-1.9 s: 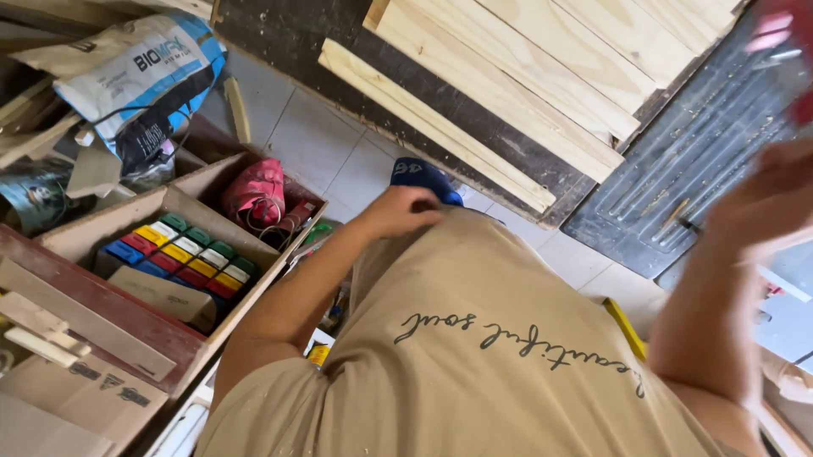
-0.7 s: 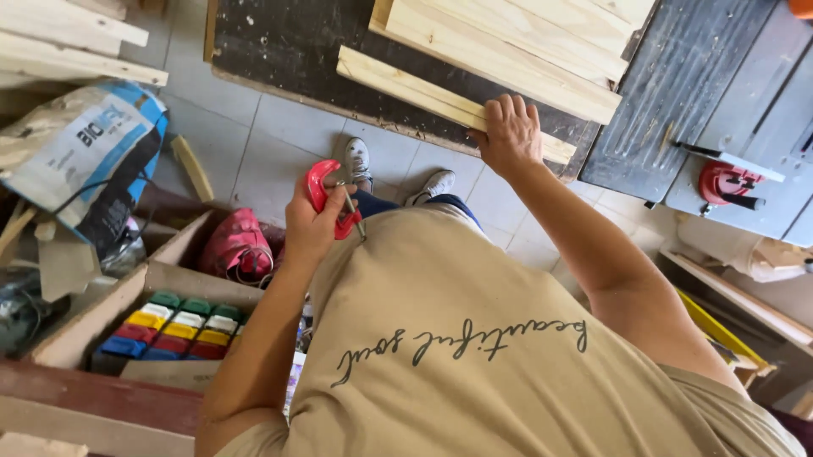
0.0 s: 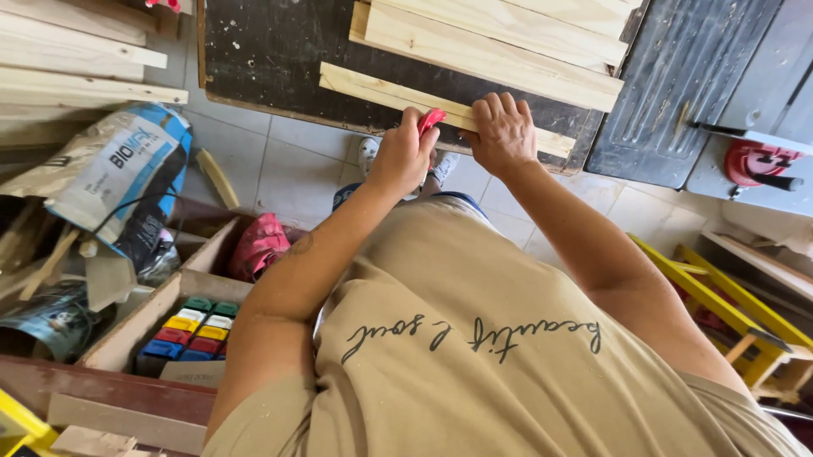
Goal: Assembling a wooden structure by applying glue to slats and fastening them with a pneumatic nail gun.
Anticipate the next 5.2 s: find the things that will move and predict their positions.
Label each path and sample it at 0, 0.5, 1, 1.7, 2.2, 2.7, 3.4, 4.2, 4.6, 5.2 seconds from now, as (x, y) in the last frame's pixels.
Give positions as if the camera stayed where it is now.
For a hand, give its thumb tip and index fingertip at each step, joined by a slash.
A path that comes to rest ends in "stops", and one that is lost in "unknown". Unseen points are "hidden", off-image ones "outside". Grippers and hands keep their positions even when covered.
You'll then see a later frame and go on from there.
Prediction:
red C-clamp: (428, 126) (435, 104) (450, 148) (398, 144) (412, 146) (419, 137) (428, 141) (438, 134) (432, 131) (429, 132)
pair of pine slats: (446, 112) (442, 117) (454, 121) (463, 123) stops
left hand: (441, 131)/(431, 126) (442, 89)/(424, 93) (454, 105)/(450, 116) (398, 94)/(410, 108) (422, 96)/(434, 109) (423, 89)/(433, 101) (435, 97)/(435, 109) (456, 102)/(439, 99) (451, 101)/(434, 92) (449, 97)/(432, 90)
right hand: (457, 133)/(479, 115) (453, 135)/(467, 121) (454, 145)/(475, 90) (411, 230)/(399, 201) (428, 234)/(411, 219) (429, 254)/(425, 200) (453, 209)/(456, 195) (463, 127)/(474, 110) (469, 126)/(474, 108) (470, 125)/(473, 108)

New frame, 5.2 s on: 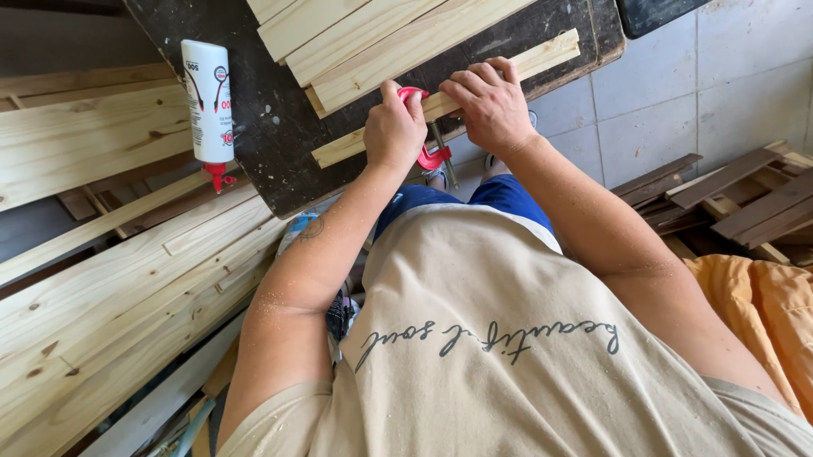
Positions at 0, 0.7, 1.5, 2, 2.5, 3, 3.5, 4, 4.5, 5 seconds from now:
left hand: (417, 93)/(401, 98) (417, 101)/(405, 102) (418, 94)/(403, 100) (412, 101)/(400, 101) (416, 96)/(405, 95) (416, 94)/(407, 96) (415, 97)/(407, 93) (405, 92)/(397, 100) stops
right hand: (456, 98)/(442, 85) (456, 186)/(452, 191) (464, 176)/(466, 179) (441, 188)/(457, 189) (434, 188)/(459, 198) (446, 182)/(451, 193) (445, 175)/(454, 185) (460, 166)/(449, 181) (448, 180)/(449, 177) (438, 185)/(466, 172)

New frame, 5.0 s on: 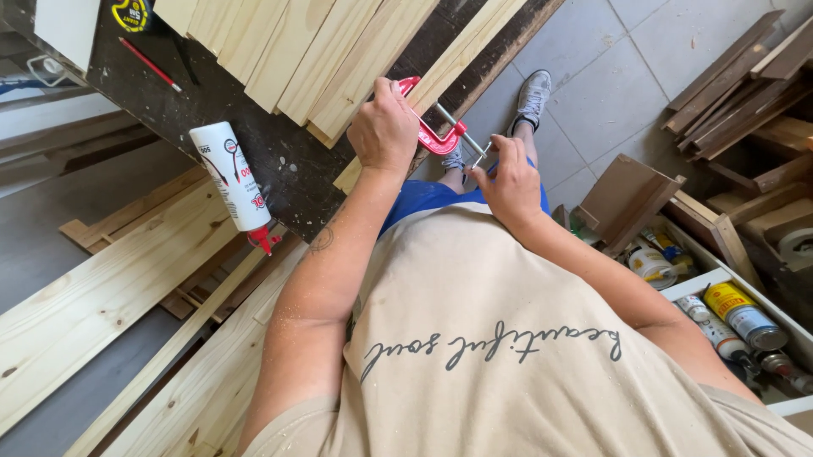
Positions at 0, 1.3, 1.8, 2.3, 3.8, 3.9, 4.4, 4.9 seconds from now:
red C-clamp: (427, 128) (445, 132) (455, 144) (457, 123) (424, 75) (428, 79) (410, 53) (401, 50)
pair of pine slats: (437, 81) (486, 72) (499, 80) (513, 0) (424, 100) (428, 98) (429, 77) (428, 77)
left hand: (392, 85)/(395, 99) (421, 179)/(407, 132) (412, 195)/(412, 143) (438, 170)/(410, 141) (362, 171)/(340, 150) (352, 174)/(339, 153) (366, 170)/(334, 146) (345, 166)/(336, 161)
right hand: (469, 168)/(494, 142) (449, 164)/(469, 124) (543, 49)/(525, 39) outside (527, 52)/(494, 1) (547, 30)/outside (552, 15)/outside (547, 14)/outside

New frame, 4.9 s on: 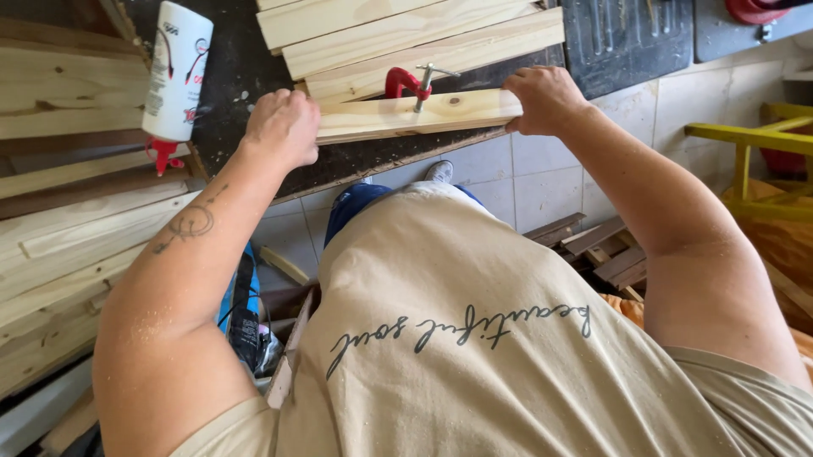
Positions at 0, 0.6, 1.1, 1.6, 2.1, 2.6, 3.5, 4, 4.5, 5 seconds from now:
red C-clamp: (406, 84) (404, 87) (403, 95) (394, 94) (387, 97) (409, 99) (386, 72) (394, 91) (413, 132) (437, 141)
pair of pine slats: (414, 116) (414, 128) (422, 134) (415, 129) (407, 121) (423, 75) (412, 115) (397, 143) (385, 174) (383, 166)
left hand: (305, 138)/(299, 128) (356, 177)/(316, 123) (341, 160)/(331, 141) (331, 160)/(319, 143) (331, 160)/(317, 149) (330, 136)/(313, 72) (322, 116)/(324, 100) (321, 122)/(336, 109) (324, 138)/(351, 125) (322, 131)/(344, 119)
right hand: (505, 131)/(504, 87) (500, 127)/(514, 105) (500, 132)/(511, 114) (493, 127)/(498, 96) (473, 108)/(457, 102) (484, 84)/(481, 38) (478, 114)/(492, 99) (480, 101)/(468, 45) (484, 110)/(455, 125) (463, 85)/(496, 99)

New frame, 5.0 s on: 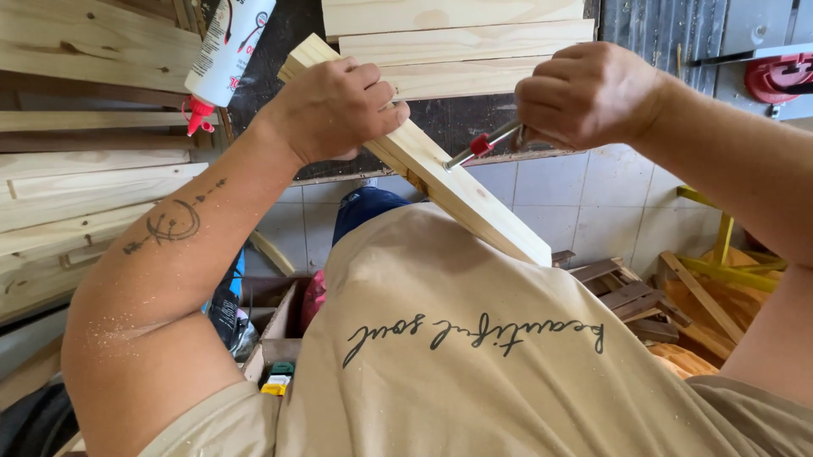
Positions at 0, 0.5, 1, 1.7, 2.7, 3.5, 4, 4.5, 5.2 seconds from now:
red C-clamp: (483, 145) (492, 154) (450, 80) (433, 90) (426, 98) (438, 79) (389, 73) (398, 90) (421, 103)
pair of pine slats: (422, 161) (429, 159) (405, 125) (417, 141) (389, 130) (405, 111) (382, 116) (403, 128) (374, 136)
left hand: (369, 117)/(394, 110) (384, 101)/(406, 107) (311, 101)/(354, 101) (334, 145)/(347, 119) (331, 109)/(355, 95) (358, 89)/(361, 71) (302, 123)/(317, 104) (328, 143)/(333, 108) (281, 143)/(253, 85)
right hand: (519, 96)/(547, 115) (497, 99)/(542, 146) (519, 181)/(526, 125) (526, 169)/(535, 140) (414, 51)/(461, 77) (392, 38)/(428, 55) (484, 141)/(487, 98) (504, 139)/(510, 113) (467, 175)/(469, 145)

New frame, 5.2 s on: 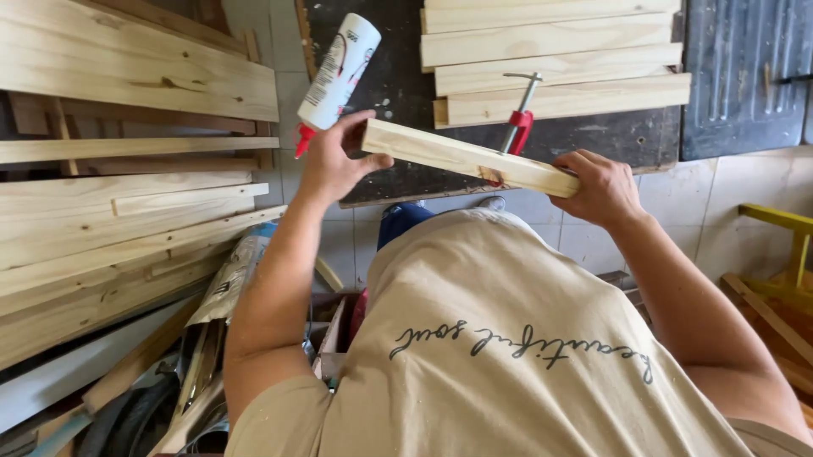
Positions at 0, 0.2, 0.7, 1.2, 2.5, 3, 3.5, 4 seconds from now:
red C-clamp: (518, 128) (515, 129) (520, 144) (521, 171) (98, 127) (113, 5) outside outside
pair of pine slats: (470, 159) (460, 158) (455, 174) (454, 209) (58, 128) (93, 1) outside outside
left hand: (395, 166)/(369, 114) (385, 152)/(365, 111) (388, 187)/(359, 139) (406, 253)/(367, 209) outside outside outside outside
right hand: (551, 195)/(556, 166) (541, 196)/(549, 165) (536, 196)/(545, 173) (524, 190)/(534, 179) (188, 94)/(169, 82) outside outside outside

